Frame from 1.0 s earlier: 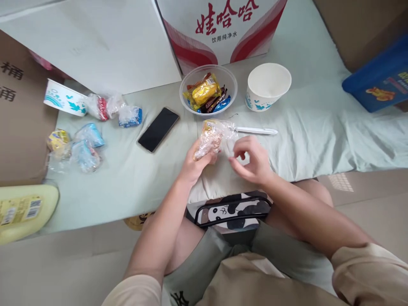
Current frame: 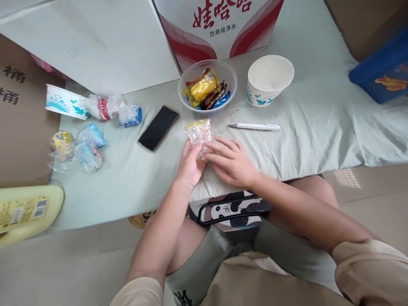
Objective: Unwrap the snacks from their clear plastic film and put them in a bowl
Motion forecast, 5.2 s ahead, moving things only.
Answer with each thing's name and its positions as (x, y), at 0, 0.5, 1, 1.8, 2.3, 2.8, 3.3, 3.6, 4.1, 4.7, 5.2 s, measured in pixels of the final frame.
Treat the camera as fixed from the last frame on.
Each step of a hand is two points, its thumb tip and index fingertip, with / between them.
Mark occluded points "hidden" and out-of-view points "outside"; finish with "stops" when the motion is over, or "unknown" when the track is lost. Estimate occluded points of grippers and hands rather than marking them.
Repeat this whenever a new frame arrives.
yellow snack packet: (199, 136) (185, 139) (201, 138) (179, 132) (211, 146) (216, 159) (218, 146) (218, 147) (219, 154) (220, 154) (228, 163)
clear plastic film: (200, 138) (185, 139) (204, 138) (181, 130) (213, 147) (211, 158) (218, 147) (208, 149) (206, 153) (215, 169) (219, 176)
white utility knife: (256, 127) (249, 126) (219, 146) (219, 150) (248, 126) (251, 129) stops
left hand: (203, 142)/(201, 135) (185, 144)/(188, 136) (211, 146)/(199, 140) (184, 138)/(177, 134) (213, 152)/(200, 139) (197, 152)/(197, 145) (193, 152)/(192, 141) (190, 151)/(191, 149) (179, 157)/(182, 162) (201, 162)/(196, 156) (194, 141)/(193, 152)
right hand: (217, 161)/(204, 153) (251, 134)/(249, 132) (222, 154)/(219, 156) (225, 157)/(221, 161) (251, 129)/(249, 123) (226, 158)/(217, 149) (254, 130)/(247, 117) (238, 148)/(232, 144) (237, 163)/(232, 164) (239, 165)/(233, 163) (234, 164)/(216, 155)

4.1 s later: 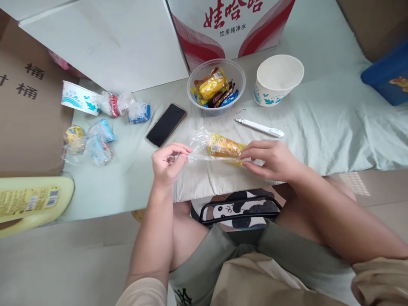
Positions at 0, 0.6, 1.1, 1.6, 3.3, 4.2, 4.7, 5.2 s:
yellow snack packet: (226, 150) (225, 151) (234, 160) (243, 131) (215, 91) stops
clear plastic film: (214, 148) (220, 166) (225, 172) (228, 166) (211, 161) (222, 160) (222, 157) (219, 156)
left hand: (186, 152)/(188, 157) (207, 158)/(202, 153) (202, 137)/(199, 148) (196, 138)/(195, 146) (194, 130)/(193, 129) (204, 163)/(202, 148) (200, 160)/(204, 155) (192, 155)/(197, 152)
right hand: (243, 160)/(238, 161) (245, 162)/(239, 160) (239, 162)/(222, 152) (241, 136)/(237, 124) (231, 158)/(219, 145) (249, 144)/(240, 135) (248, 146)/(242, 138) (247, 146)/(246, 147)

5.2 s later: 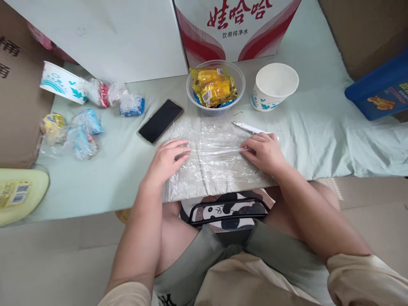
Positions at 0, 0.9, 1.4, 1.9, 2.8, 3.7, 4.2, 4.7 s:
clear plastic film: (215, 157) (216, 154) (213, 149) (213, 153) (214, 175) (213, 150) (215, 163) (213, 160)
left hand: (188, 154)/(192, 152) (183, 146)/(174, 134) (177, 139)/(170, 135) (175, 140)/(164, 131) (203, 153)/(195, 136) (207, 142)/(206, 140) (204, 152)/(200, 138) (190, 146)/(194, 146)
right hand: (242, 149)/(241, 149) (251, 137)/(255, 126) (250, 138)/(253, 123) (253, 147)/(253, 127) (224, 175)/(215, 148) (226, 147)/(221, 143) (233, 153)/(231, 160) (237, 140)/(232, 130)

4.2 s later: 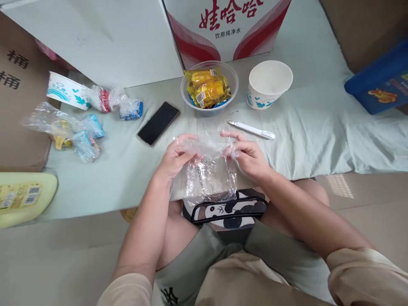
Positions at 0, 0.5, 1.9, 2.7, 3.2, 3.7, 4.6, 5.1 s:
clear plastic film: (208, 163) (208, 160) (211, 161) (220, 129) (226, 151) (218, 161) (203, 136) (277, 84)
left hand: (198, 152)/(195, 138) (185, 147)/(189, 147) (187, 155)/(193, 160) (210, 138)/(195, 133) (226, 149)/(222, 147) (214, 150)/(211, 155) (203, 143)/(193, 143) (261, 85)/(262, 87)
right hand: (226, 153)/(224, 159) (230, 139)/(226, 129) (236, 140)/(229, 153) (227, 148)/(228, 134) (225, 152)/(228, 150) (227, 152)/(226, 163) (229, 140)/(228, 140) (235, 128)/(232, 133)

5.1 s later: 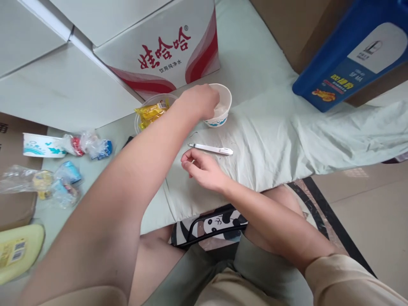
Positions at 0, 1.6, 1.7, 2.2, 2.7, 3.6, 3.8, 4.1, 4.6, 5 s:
clear plastic film: (219, 109) hidden hidden (210, 116) stops
white utility knife: (212, 149) (212, 149) (212, 149) (212, 149) (212, 149) (212, 149) (212, 149) (212, 149) (207, 151) (172, 177)
light blue snack packet: (65, 193) (46, 205) (50, 212) (175, 189) (185, 180) (174, 180) (172, 175) (170, 173) (153, 172) (154, 173)
clear plastic film: (60, 190) (34, 197) (36, 205) (173, 181) (187, 170) (173, 181) (172, 178) (171, 178) (158, 174) (158, 174)
left hand: (207, 111)/(211, 111) (58, 195)/(52, 207) (51, 202)/(45, 214) (185, 204)/(172, 191) (185, 199)/(180, 169) (181, 186)/(175, 172) (173, 190)/(172, 170) (162, 181)/(170, 169) (157, 181)/(154, 170) (161, 182)/(152, 170)
right hand: (180, 163)/(182, 166) (184, 196)/(187, 196) (183, 195)/(187, 196) (175, 188)/(177, 168) (184, 172)/(184, 155) (182, 186)/(174, 186) (186, 184)/(176, 181) (186, 182)/(171, 183) (209, 156)/(207, 148) (177, 181)/(180, 186)

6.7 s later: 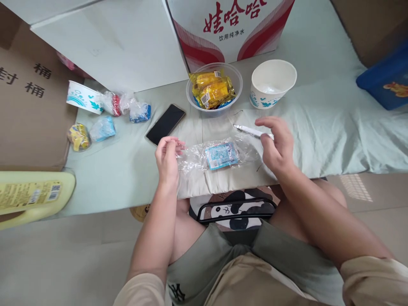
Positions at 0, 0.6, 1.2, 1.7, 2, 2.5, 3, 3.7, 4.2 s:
light blue snack packet: (221, 156) (221, 156) (224, 164) (225, 163) (237, 100) (218, 93) (215, 100) stops
clear plastic film: (214, 156) (215, 164) (221, 173) (211, 157) (220, 160) (216, 163) (216, 162) (216, 158) (217, 156)
left hand: (178, 140)/(179, 141) (203, 160)/(198, 150) (202, 143)/(202, 151) (188, 134)/(189, 142) (188, 131)/(192, 140) (187, 134)/(190, 143) (188, 136)/(190, 144) (204, 162)/(210, 157) (196, 162)/(201, 151)
right hand: (260, 136)/(248, 129) (233, 175)/(230, 177) (229, 162)/(218, 149) (231, 164)/(223, 159) (236, 112)/(235, 102) (221, 97)/(221, 86) (221, 113)/(212, 95) (232, 161)/(224, 154) (242, 157)/(238, 150)

